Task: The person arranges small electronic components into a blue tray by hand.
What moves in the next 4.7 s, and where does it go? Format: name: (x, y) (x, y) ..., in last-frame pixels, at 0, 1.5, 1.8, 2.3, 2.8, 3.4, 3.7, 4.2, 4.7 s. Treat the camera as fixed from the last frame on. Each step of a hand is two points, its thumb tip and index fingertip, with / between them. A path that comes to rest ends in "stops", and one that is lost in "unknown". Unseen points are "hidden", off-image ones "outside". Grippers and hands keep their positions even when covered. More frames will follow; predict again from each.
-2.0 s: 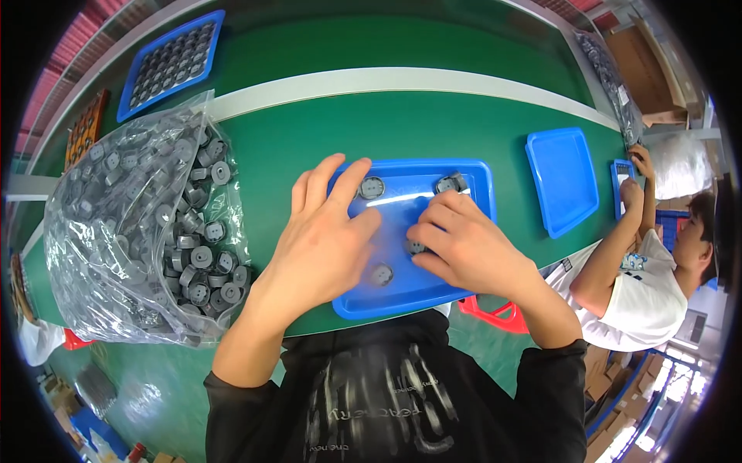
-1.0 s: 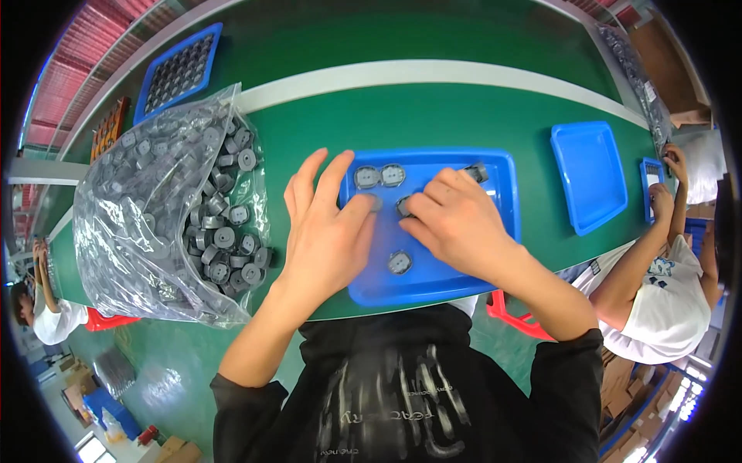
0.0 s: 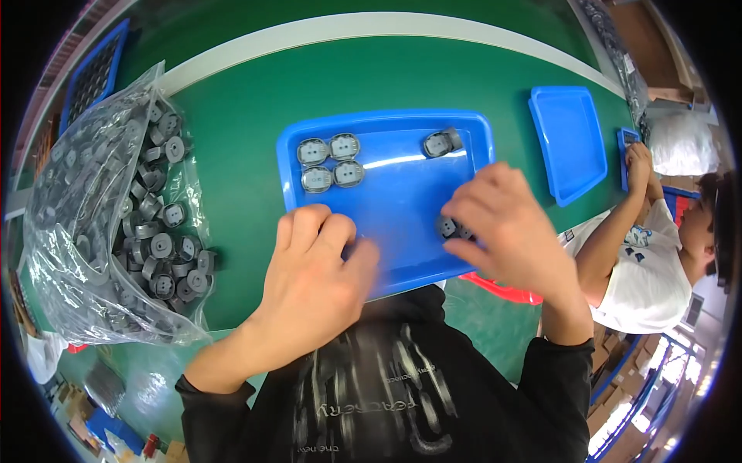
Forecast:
small gray round component: hidden hidden (332, 222) (331, 211) (324, 204) stops
small gray round component: (448, 227) (378, 215) (373, 214) (365, 208) (352, 199) stops
small gray round component: hidden hidden hidden hidden hidden (242, 252) (340, 262) (334, 250) (332, 231)
small gray round component: hidden hidden hidden hidden hidden (413, 220) (392, 231) (371, 232) (357, 223)
small gray round component: hidden hidden hidden hidden hidden (249, 223) (276, 209) stops
left hand: (355, 267)/(363, 250) (321, 244)/(331, 218) (325, 247)/(335, 226) (318, 235)/(334, 218) (305, 229)/(315, 208) (243, 264)/(245, 241) (332, 259)/(330, 246) (326, 259)/(320, 245) (321, 252)/(321, 240)
right hand: (454, 239)/(453, 213) (396, 228)/(399, 224) (393, 229)/(395, 224) (383, 223)/(388, 219) (393, 215)/(391, 195) (411, 234)/(409, 218) (409, 246)/(404, 236) (393, 244)/(388, 236) (383, 237)/(374, 229)

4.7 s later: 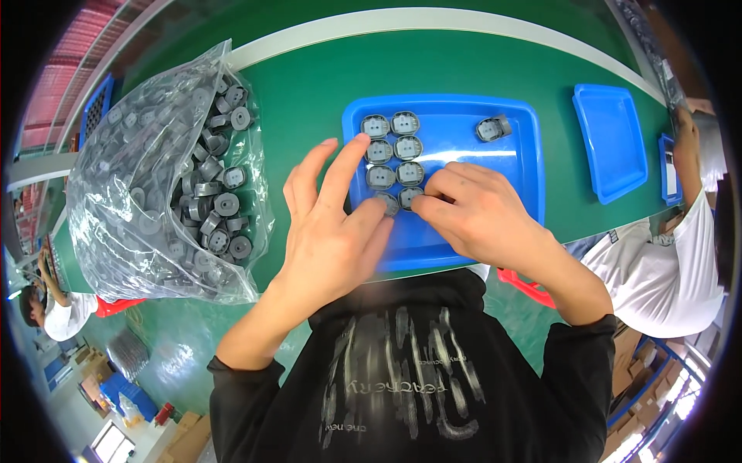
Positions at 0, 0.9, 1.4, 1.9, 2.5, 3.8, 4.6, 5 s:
small gray round component: hidden (327, 225) (328, 231) (351, 239) (390, 227) hidden (369, 233) (369, 233)
small gray round component: hidden (486, 214) (450, 221) (427, 226) (412, 224) (400, 227) stops
small gray round component: (339, 172) (339, 172) (339, 172) (339, 172) (339, 172) (444, 136) (415, 129) (415, 129)
small gray round component: (488, 130) (488, 130) (488, 130) (488, 130) (488, 130) (471, 152) (443, 128) (443, 128)
left hand: (374, 224)/(376, 211) (317, 245)/(323, 216) (329, 243)/(332, 221) (344, 251)/(349, 240) (365, 234)/(375, 221) (428, 153)/(437, 141) (390, 116)/(380, 102) (263, 114)/(258, 102)
right hand: (434, 215)/(426, 206) (493, 234)/(493, 210) (467, 237)/(467, 227) (445, 239)/(443, 233) (438, 232)/(430, 224) (484, 172)/(476, 159) (495, 142)/(496, 117) (485, 190)/(481, 177)

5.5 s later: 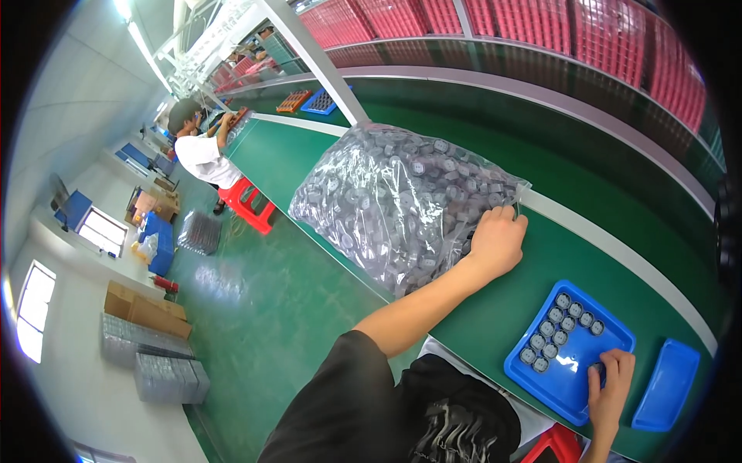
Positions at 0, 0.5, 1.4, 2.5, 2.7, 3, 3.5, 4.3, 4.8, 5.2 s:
small gray round component: hidden hidden (591, 363) (618, 340) stops
small gray round component: hidden hidden (530, 298) (605, 334) stops
left hand: (508, 238)/(515, 226) (531, 302)/(535, 291) (516, 303)/(527, 297) (516, 256)/(521, 245) (482, 247)/(487, 230) (490, 251)/(493, 240) (513, 274)/(518, 253) (501, 316)/(515, 307) (497, 314)/(503, 304) (486, 309)/(498, 304)
right hand: (596, 374)/(604, 366) (588, 389)/(595, 376) (592, 376)/(597, 366) (620, 341)/(629, 325) (553, 302)/(553, 278) (500, 247)/(499, 232) (609, 300)/(614, 285) (606, 415)/(622, 399) (599, 419)/(609, 407) (599, 417)/(607, 407)

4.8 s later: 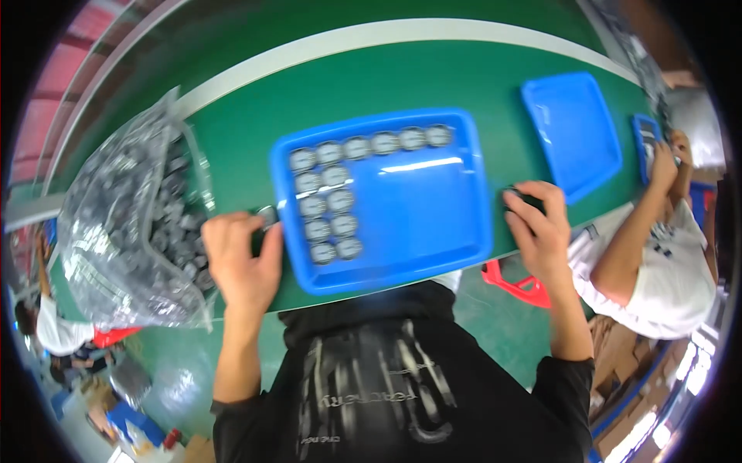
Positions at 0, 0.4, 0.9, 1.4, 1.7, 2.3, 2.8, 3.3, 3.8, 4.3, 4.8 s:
small gray round component: (267, 215) (265, 221) (380, 178) hidden hidden hidden hidden (362, 171) stops
small gray round component: (511, 194) (505, 198) (412, 185) (391, 164) hidden hidden hidden (389, 165) stops
small gray round component: hidden hidden hidden hidden hidden hidden hidden hidden (260, 228) (264, 235) (255, 208)
small gray round component: hidden hidden hidden hidden hidden hidden hidden (403, 115) (516, 214) (517, 212) (520, 205)
left hand: (273, 230)/(261, 222) (257, 239)/(258, 226) (368, 200)/(375, 191) (360, 186)/(362, 173) (202, 216)/(191, 194) (165, 231)/(154, 208) (177, 206)/(179, 192) (147, 204)/(149, 191) (252, 222)/(246, 208) (272, 244)/(259, 228) (253, 226)/(254, 207)
right hand: (513, 215)/(512, 198) (510, 213)/(509, 200) (431, 198)/(427, 191) (410, 179)/(401, 169) (333, 179)/(311, 155) (208, 192)/(213, 180) (233, 204)/(221, 188) (413, 144)/(400, 107) (517, 222)/(527, 206) (519, 226)/(519, 214) (522, 219)/(527, 206)

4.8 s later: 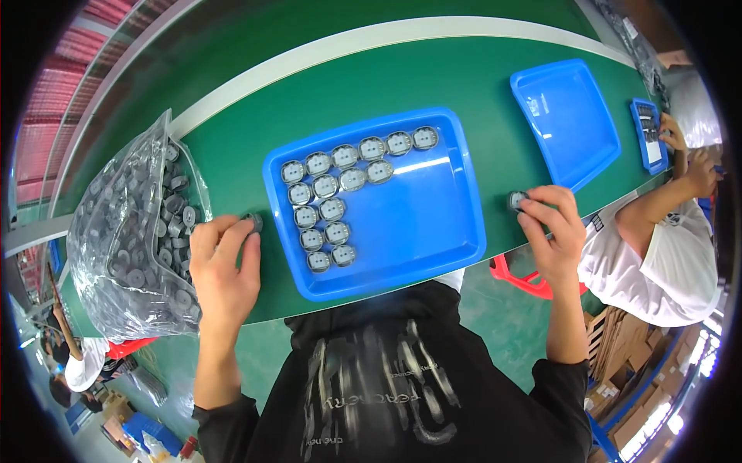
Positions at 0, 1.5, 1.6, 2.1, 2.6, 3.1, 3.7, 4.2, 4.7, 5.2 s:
small gray round component: (252, 222) (405, 167) stops
small gray round component: (518, 201) (432, 162) stops
small gray round component: hidden hidden hidden hidden (278, 261) (267, 254) (263, 255) (269, 252) (276, 248) (256, 253)
small gray round component: hidden hidden hidden (235, 216) (353, 96) (512, 205) (507, 212) (520, 190) (532, 167) (543, 145)
left hand: (252, 239)/(252, 221) (203, 258)/(197, 234) (205, 241)/(202, 222) (190, 261)/(180, 232) (278, 272)/(275, 246) (271, 266)/(267, 256) (264, 269)/(262, 259) (290, 265)/(284, 253) (286, 263)/(276, 253) (255, 267)/(250, 254)
right hand: (521, 216)/(525, 203) (269, 282)/(262, 270) (255, 273)/(247, 264) (239, 212)/(239, 202) (357, 122)/(350, 88) (511, 219)/(520, 205) (509, 226)/(512, 216) unknown

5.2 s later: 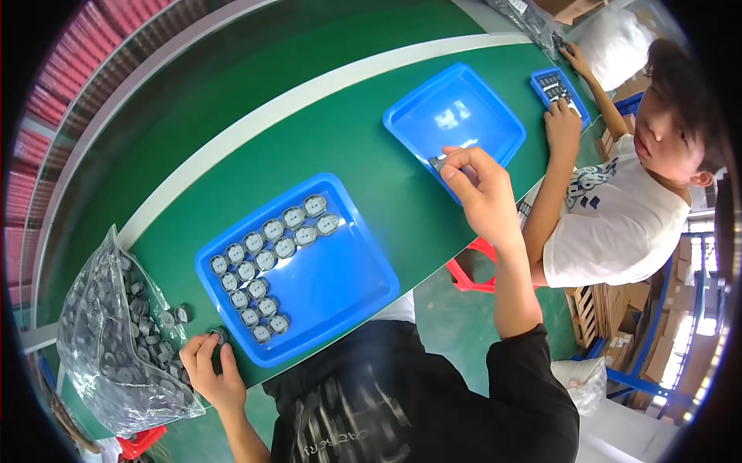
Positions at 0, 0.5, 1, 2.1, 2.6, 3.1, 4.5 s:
small gray round component: (217, 336) (289, 294) (278, 274) stops
small gray round component: (439, 163) (328, 276) (304, 258) (297, 265) stops
small gray round component: (182, 314) (182, 314) (182, 314) (458, 187) (408, 236) (428, 235) (417, 234)
small gray round component: hidden hidden hidden hidden hidden (192, 322) (215, 333)
left hand: (221, 347)/(213, 337) (292, 306)/(294, 296) (286, 284)/(285, 272) (179, 335)/(170, 310) (196, 311)/(192, 284) (196, 319)/(182, 301) (221, 347)/(214, 335)
right hand: (449, 166)/(450, 167) (347, 286)/(346, 279) (322, 269)/(317, 267) (445, 197)/(459, 164) (395, 252)/(411, 242) (410, 230)/(416, 199) (426, 249)/(424, 236)

